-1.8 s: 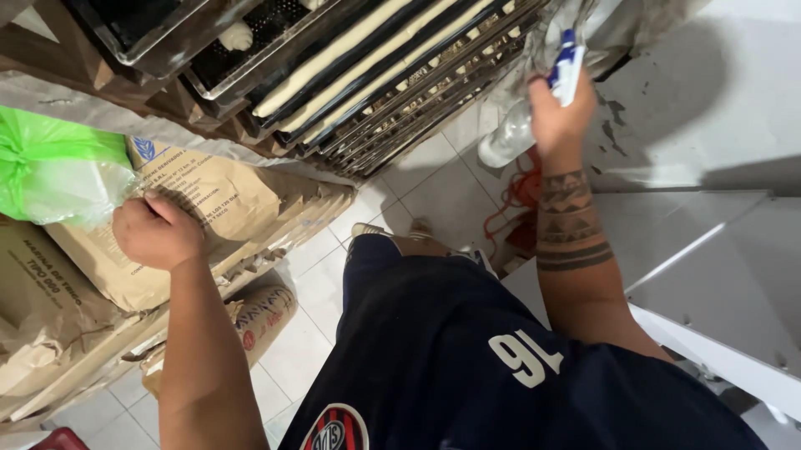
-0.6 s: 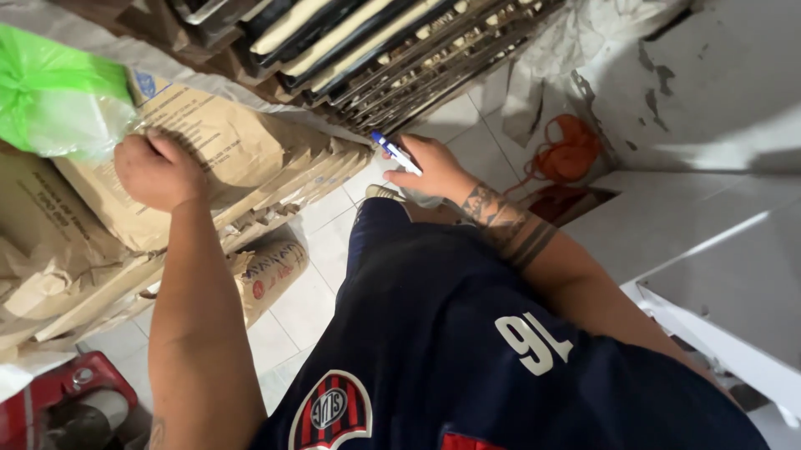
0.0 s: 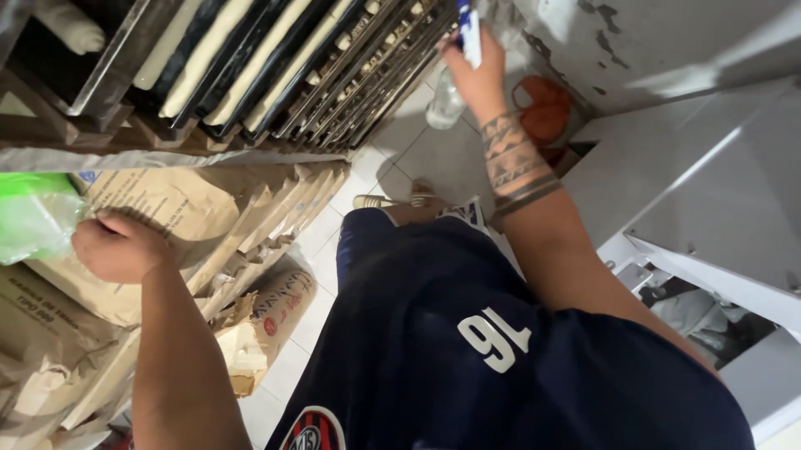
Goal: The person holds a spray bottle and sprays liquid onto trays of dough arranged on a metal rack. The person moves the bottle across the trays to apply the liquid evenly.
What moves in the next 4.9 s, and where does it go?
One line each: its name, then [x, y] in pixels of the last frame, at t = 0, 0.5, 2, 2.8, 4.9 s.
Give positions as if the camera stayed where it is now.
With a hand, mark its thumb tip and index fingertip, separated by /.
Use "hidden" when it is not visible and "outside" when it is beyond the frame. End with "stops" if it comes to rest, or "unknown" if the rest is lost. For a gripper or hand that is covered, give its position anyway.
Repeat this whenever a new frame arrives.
clear spray bottle with blue and white nozzle: [458, 70] [478, 57] [475, 55] [370, 141] [496, 19]
right hand: [444, 48]/[450, 40] [458, 28]/[472, 16] [469, 20]/[486, 4] [351, 141]/[349, 132] outside

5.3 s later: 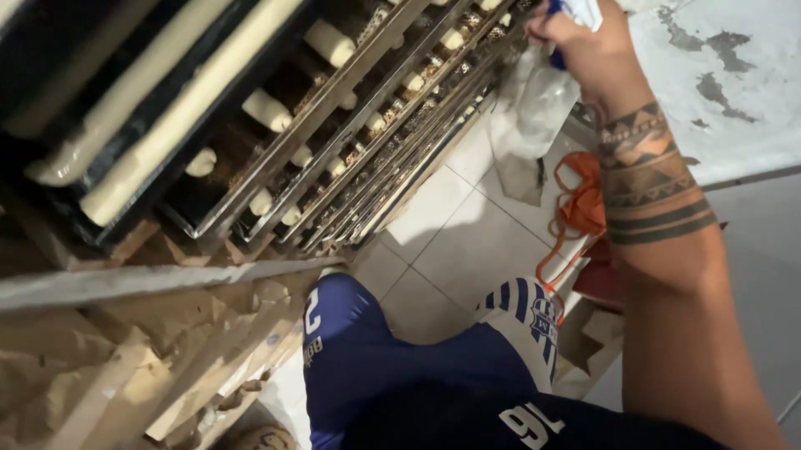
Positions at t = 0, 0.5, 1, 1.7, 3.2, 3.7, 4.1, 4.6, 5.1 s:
clear spray bottle with blue and white nozzle: [554, 72] [426, 205] [354, 304] [338, 329] [413, 253] [461, 218] [469, 222] [441, 241] [439, 245]
right hand: [542, 24]/[540, 23] [381, 202]/[394, 196] [332, 328]/[332, 273] [363, 391]/[364, 322] [380, 305]/[418, 241] [411, 263]/[459, 207] [430, 267]/[466, 221] [409, 284]/[441, 233] [410, 288]/[438, 237]

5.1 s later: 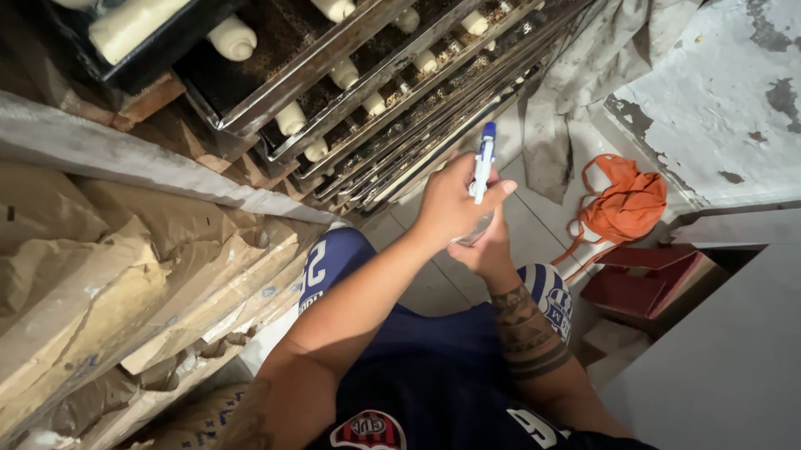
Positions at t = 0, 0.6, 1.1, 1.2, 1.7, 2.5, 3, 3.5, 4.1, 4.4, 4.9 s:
clear spray bottle with blue and white nozzle: [477, 194] [446, 205] [431, 211] [426, 212] [405, 223] [365, 247] [372, 245] [421, 200] [523, 149] [558, 140] [555, 139]
left hand: [510, 189]/[492, 174] [476, 200]/[461, 178] [458, 209]/[444, 192] [450, 208]/[441, 201] [430, 211]/[413, 208] [383, 231]/[361, 220] [392, 222]/[371, 219] [445, 193]/[428, 188] [507, 221]/[500, 145] [434, 220]/[427, 199] [435, 98]/[457, 102]
right hand: [432, 241]/[474, 189] [413, 256]/[445, 205] [405, 262]/[434, 206] [402, 263]/[431, 206] [388, 276]/[413, 211] [368, 302]/[377, 236] [378, 293]/[380, 230] [401, 251]/[429, 195] [495, 162]/[496, 141] [551, 139]/[558, 116] [549, 126]/[562, 98]

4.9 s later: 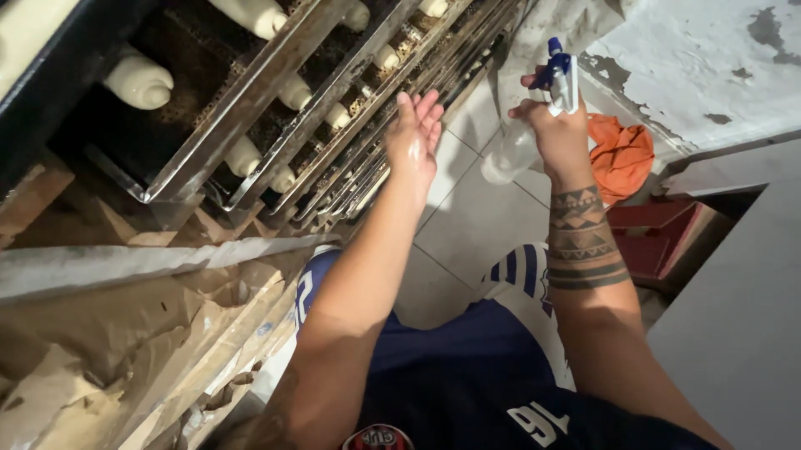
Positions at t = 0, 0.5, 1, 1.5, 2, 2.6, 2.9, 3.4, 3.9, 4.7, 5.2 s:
clear spray bottle with blue and white nozzle: [536, 119] [507, 100] [384, 223] [401, 210] [461, 147] [513, 69] [435, 129] [377, 224] [410, 196] [461, 152] [497, 130]
left hand: [398, 96]/[422, 94] [407, 228]/[411, 221] [435, 270]/[424, 260] [440, 275]/[432, 259] [436, 276]/[432, 259] [438, 277]/[431, 259] [434, 278]/[431, 259] [432, 289]/[432, 262] [436, 290]/[431, 276] [434, 286]/[429, 275] [436, 286]/[426, 271]
right hand: [527, 106]/[535, 72] [496, 78]/[495, 78] [365, 225]/[376, 212] [380, 208]/[389, 198] [441, 124]/[450, 127] [509, 30]/[520, 36] [414, 123]/[416, 116] [355, 238]/[359, 217] [388, 200]/[399, 184] [443, 138]/[456, 134] [489, 112]/[495, 112]

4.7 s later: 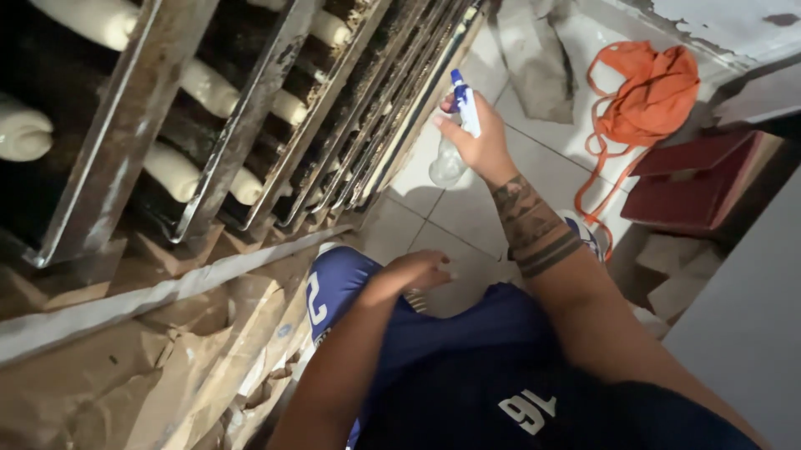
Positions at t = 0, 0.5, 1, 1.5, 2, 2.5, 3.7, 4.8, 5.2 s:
clear spray bottle with blue and white nozzle: [458, 129] [494, 97] [504, 89] [402, 179] [385, 210] [469, 102] [401, 195] [434, 137] [473, 106]
right hand: [435, 116]/[450, 108] [482, 78]/[490, 76] [488, 67]/[499, 65] [382, 194]/[390, 175] [367, 220]/[374, 200] [451, 90]/[463, 81] [382, 202]/[387, 188] [419, 128]/[429, 118] [462, 81]/[472, 85]

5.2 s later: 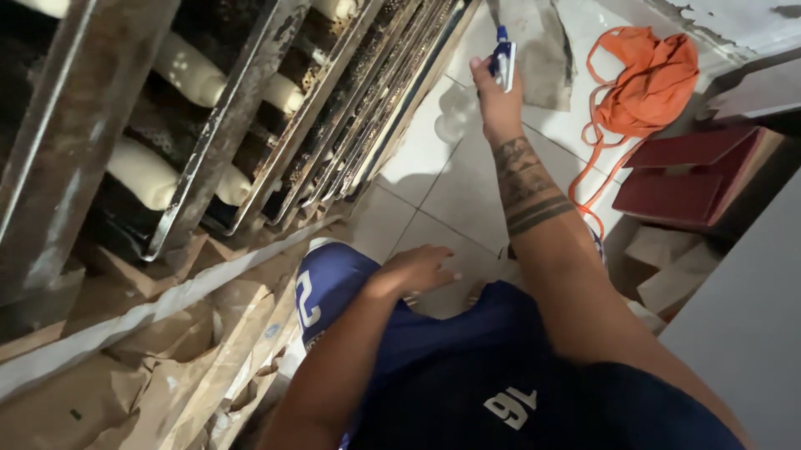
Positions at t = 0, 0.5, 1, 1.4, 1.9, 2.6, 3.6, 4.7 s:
clear spray bottle with blue and white nozzle: [482, 90] [495, 63] [412, 145] [390, 214] [437, 146] [475, 106] [433, 132] [461, 97]
right hand: [472, 61]/[482, 66] [488, 34]/[497, 35] [395, 151]/[393, 140] [373, 220]/[375, 205] [421, 136]/[426, 133] [468, 82]/[476, 85] [418, 123]/[421, 119] [453, 78]/[461, 82]

